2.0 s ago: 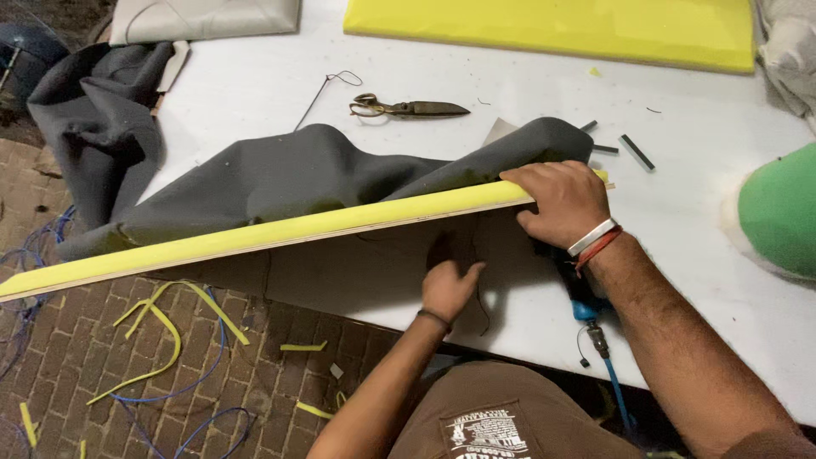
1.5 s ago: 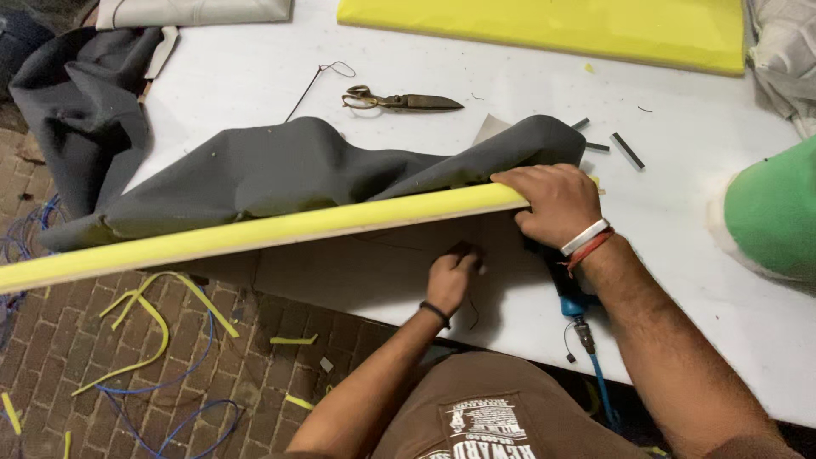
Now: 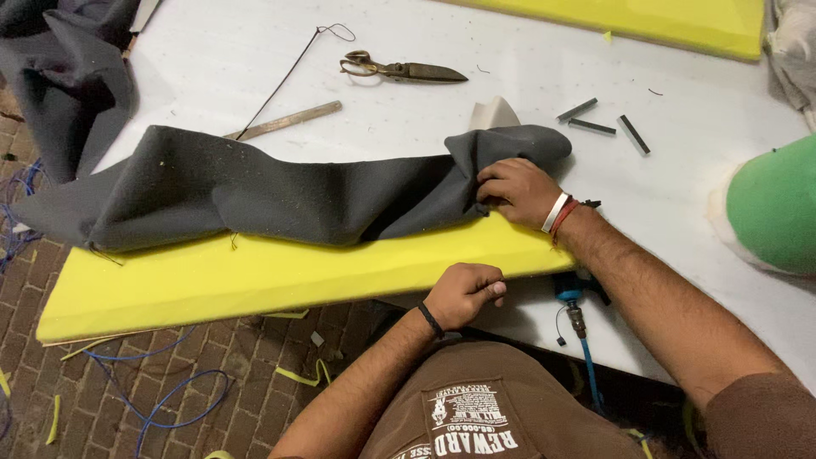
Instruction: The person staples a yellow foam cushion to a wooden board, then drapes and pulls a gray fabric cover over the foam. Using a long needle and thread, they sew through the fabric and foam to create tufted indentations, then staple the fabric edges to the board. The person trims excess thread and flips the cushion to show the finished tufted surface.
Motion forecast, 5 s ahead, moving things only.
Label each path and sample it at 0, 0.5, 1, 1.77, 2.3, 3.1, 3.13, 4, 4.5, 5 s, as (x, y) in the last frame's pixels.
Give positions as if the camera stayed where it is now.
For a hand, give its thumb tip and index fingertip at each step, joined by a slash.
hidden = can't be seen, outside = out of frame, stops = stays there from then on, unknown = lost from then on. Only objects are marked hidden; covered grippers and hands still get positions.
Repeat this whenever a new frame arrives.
wooden board with yellow foam: (306, 261) (298, 255) (236, 242) (259, 184) (263, 176) (261, 182) (260, 180) (318, 124) (328, 150) (340, 225)
gray fabric cover: (306, 194) (308, 190) (301, 161) (246, 123) (253, 120) (265, 119) (262, 120) (544, 121) (253, 109) (301, 158)
blue pneumatic staple gun: (571, 288) (571, 288) (571, 288) (550, 203) (494, 159) (554, 224) (557, 227) (498, 224) stops
dark tufting thread: hidden hidden hidden (466, 118) (469, 115) (474, 123) (474, 123) (452, 138) stops
dark tufting thread: hidden hidden hidden (235, 212) (235, 212) (235, 212) (235, 212) (235, 212) (267, 194) hidden
left hand: (505, 287)/(495, 297) (486, 253)/(479, 276) (460, 150)/(466, 171) (423, 49)/(430, 44) (427, 50)/(435, 45) (440, 33)/(444, 41) (445, 31)/(449, 42) (354, 259)/(358, 264) (313, 201)/(311, 197) (234, 308)/(237, 307)
right hand: (489, 205)/(481, 199) (515, 289)/(480, 215) (507, 240)/(489, 179) (521, 235)/(537, 239) (484, 193)/(491, 203) (524, 242)/(561, 220) (524, 241)/(560, 216) (306, 114)/(291, 44) (343, 140)/(344, 102) (334, 276)/(321, 223)

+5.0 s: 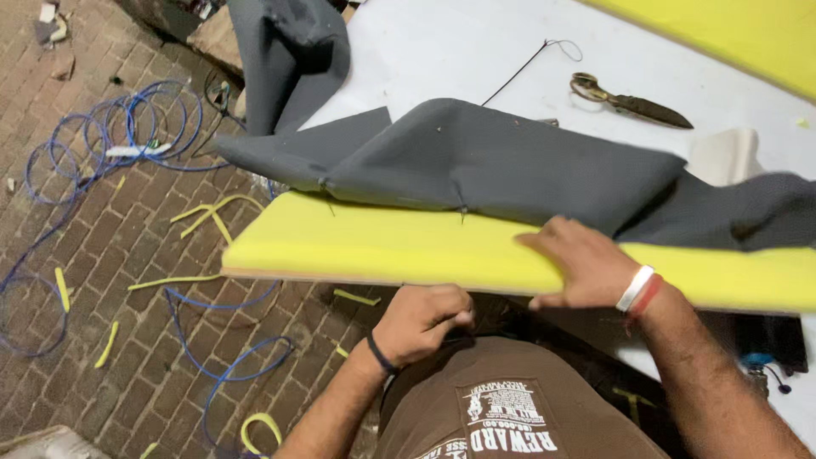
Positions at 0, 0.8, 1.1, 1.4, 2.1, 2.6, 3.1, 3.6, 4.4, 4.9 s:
wooden board with yellow foam: (548, 249) (536, 263) (537, 256) (533, 252) (548, 200) (551, 171) (546, 164) (541, 158) (547, 164) (564, 188)
gray fabric cover: (523, 172) (516, 192) (517, 186) (516, 185) (564, 158) (461, 122) (454, 114) hidden hidden (556, 149)
blue pneumatic staple gun: (765, 347) (765, 347) (765, 347) (765, 347) (765, 347) (754, 299) (515, 243) (468, 208) (532, 225) (575, 248)
dark tufting thread: hidden hidden hidden hidden (437, 194) (451, 159) (457, 146) (457, 131) (458, 147) (447, 179)
left hand: (468, 316)/(465, 315) (469, 302)/(466, 310) (452, 279)/(447, 302) (434, 249)/(437, 272) (408, 101)/(421, 126) (400, 53)/(415, 72) (418, 49)/(432, 58) (427, 52)/(442, 59) (426, 51)/(439, 62) (435, 95)/(445, 124)
right hand: (535, 299)/(520, 241) (467, 223)/(464, 221) (467, 228)/(462, 223) (472, 235)/(460, 234) (724, 202)/(723, 198) (704, 295)/(784, 300) (504, 261)/(526, 227) (456, 224)/(482, 195) (535, 257)/(549, 220) (613, 219)/(632, 176)

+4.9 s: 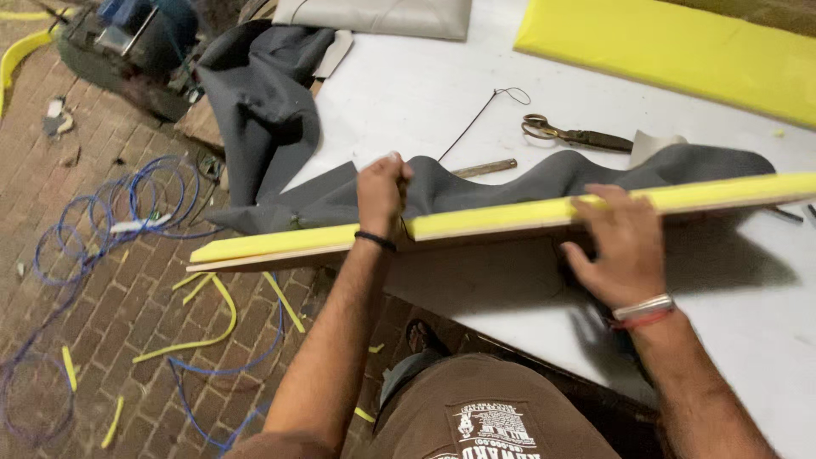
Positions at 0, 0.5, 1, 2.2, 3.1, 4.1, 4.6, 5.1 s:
wooden board with yellow foam: (523, 223) (535, 239) (538, 240) (513, 267) (520, 265) (515, 269) (529, 218) (547, 169)
gray fabric cover: (510, 189) (502, 180) (499, 180) (471, 206) (483, 205) (489, 205) (503, 178) (537, 133)
blue pneumatic staple gun: (545, 278) (600, 306) (600, 306) (600, 306) (600, 306) (600, 306) (600, 306) (615, 272)
dark tufting thread: (407, 229) hidden hidden hidden hidden hidden hidden (453, 231)
dark tufting thread: hidden hidden hidden hidden hidden hidden (361, 259) (349, 207)
left hand: (394, 152)/(406, 176) (451, 323)/(452, 327) (397, 274)/(399, 278) (399, 328)/(404, 338) (397, 323)/(400, 333) (390, 316)/(388, 330) (343, 191)/(350, 211) (369, 169)/(359, 183)
right hand: (575, 247)/(583, 206) (611, 237)/(586, 214) (620, 251)/(585, 213) (388, 242)/(388, 242) (388, 270)/(376, 255) (395, 326)/(367, 273) (384, 271)/(377, 245) (588, 293)/(645, 265)

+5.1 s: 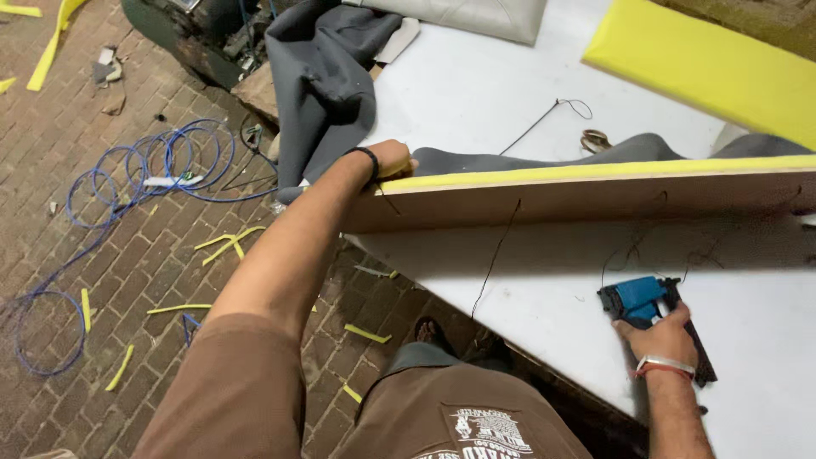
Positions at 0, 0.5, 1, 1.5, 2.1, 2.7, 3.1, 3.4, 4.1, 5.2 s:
wooden board with yellow foam: (599, 194) (574, 193) (576, 212) (578, 225) (561, 216) (584, 256) (545, 261) (533, 238) stops
gray fabric cover: (599, 156) (443, 207) (335, 242) (330, 248) (480, 176) (555, 204) (706, 240) outside stops
blue pneumatic staple gun: (650, 310) (449, 266) (424, 246) (447, 268) (714, 386) (783, 421) stops
dark tufting thread: hidden hidden (757, 305) (757, 305) (757, 305) (757, 305) (757, 305) (757, 305) (757, 305) (682, 253)
dark tufting thread: (389, 200) (406, 189) (424, 195) (427, 214) hidden hidden hidden (419, 203) stops
left hand: (417, 165)/(404, 178) (430, 171)/(424, 174) (448, 174)/(437, 185) (442, 183)/(445, 191) (460, 219)/(453, 187) (444, 285)/(457, 265) (409, 196)/(406, 184) (471, 221)/(467, 221) (574, 277)/(577, 258) (636, 232)/(626, 235)
right hand: (617, 326)/(683, 307) (451, 295)/(456, 268) (424, 273)/(434, 266) (441, 292)/(455, 280) (679, 387)/(731, 378) (664, 277)/(687, 244) (631, 246)/(644, 227) (659, 281)/(677, 265) (670, 340)/(682, 333) outside

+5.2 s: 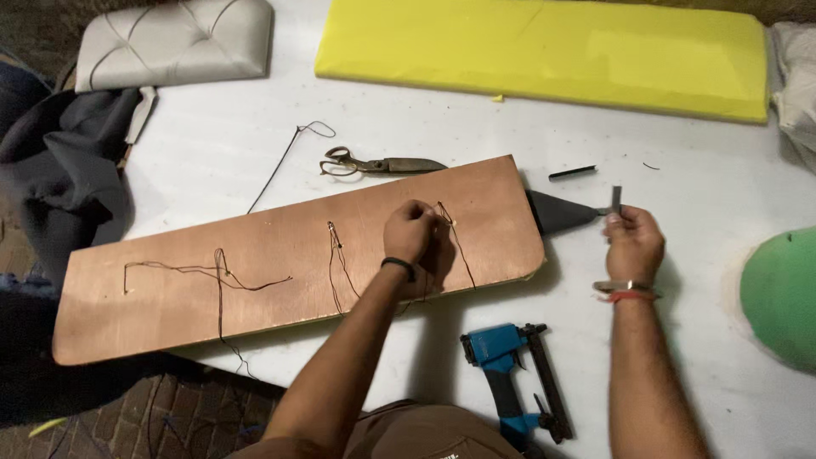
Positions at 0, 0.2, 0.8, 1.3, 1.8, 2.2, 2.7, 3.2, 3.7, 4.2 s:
small metal cutter blade: (616, 204) (514, 210) (471, 211) (492, 209) (429, 207) (446, 192) (258, 300) (492, 174) (544, 251) (403, 129)
dark tufting thread: (449, 227) (445, 224) (443, 216) (440, 202) (424, 236) (404, 294) hidden hidden hidden hidden
dark tufting thread: (338, 268) (338, 268) (338, 268) (338, 268) (338, 268) (338, 268) (338, 268) (338, 268) (384, 275) (340, 234)
left hand: (430, 210)/(428, 214) (421, 212)/(419, 218) (429, 224)/(435, 234) (445, 189)/(453, 210) (422, 244)/(426, 253) (380, 300)/(377, 305) (290, 293)/(273, 281) (339, 248)/(326, 238) (384, 213)/(388, 220) (348, 233)/(354, 237)
right hand: (610, 216)/(611, 210) (524, 217)/(523, 199) (481, 227)/(479, 217) (501, 216)/(500, 206) (446, 213)/(443, 194) (474, 196)/(466, 180) (323, 282)/(310, 283) (521, 167)/(515, 153) (569, 233)/(569, 220) (432, 115)/(427, 106)

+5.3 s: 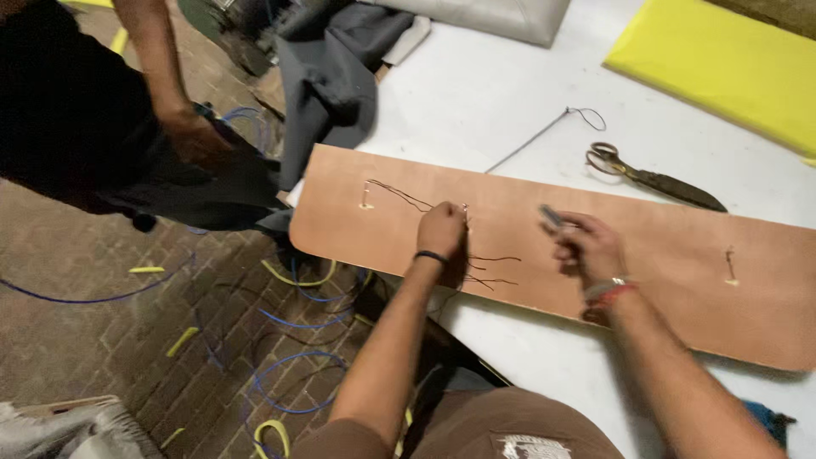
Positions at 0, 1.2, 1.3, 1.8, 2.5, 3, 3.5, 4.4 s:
small metal cutter blade: (553, 218) (487, 205) (488, 204) (378, 196) (467, 223) (518, 275) (629, 362) outside
dark tufting thread: (491, 270) (421, 251) (410, 248) (375, 246) hidden hidden hidden hidden
dark tufting thread: (465, 236) (415, 216) (396, 215) (368, 239) hidden hidden hidden hidden
dark tufting thread: (402, 194) (380, 192) (375, 198) (342, 202) hidden hidden hidden hidden
left hand: (459, 209)/(460, 215) (401, 208)/(401, 208) (389, 209)/(387, 211) (367, 207)/(370, 226) (227, 350)/(237, 354) (398, 293)/(392, 300) (460, 347)/(451, 339) outside
right hand: (566, 229)/(558, 217) (503, 208)/(494, 201) (503, 207)/(493, 200) (389, 199)/(385, 187) (486, 224)/(474, 219) (540, 284)/(531, 274) (648, 384)/(633, 361) outside

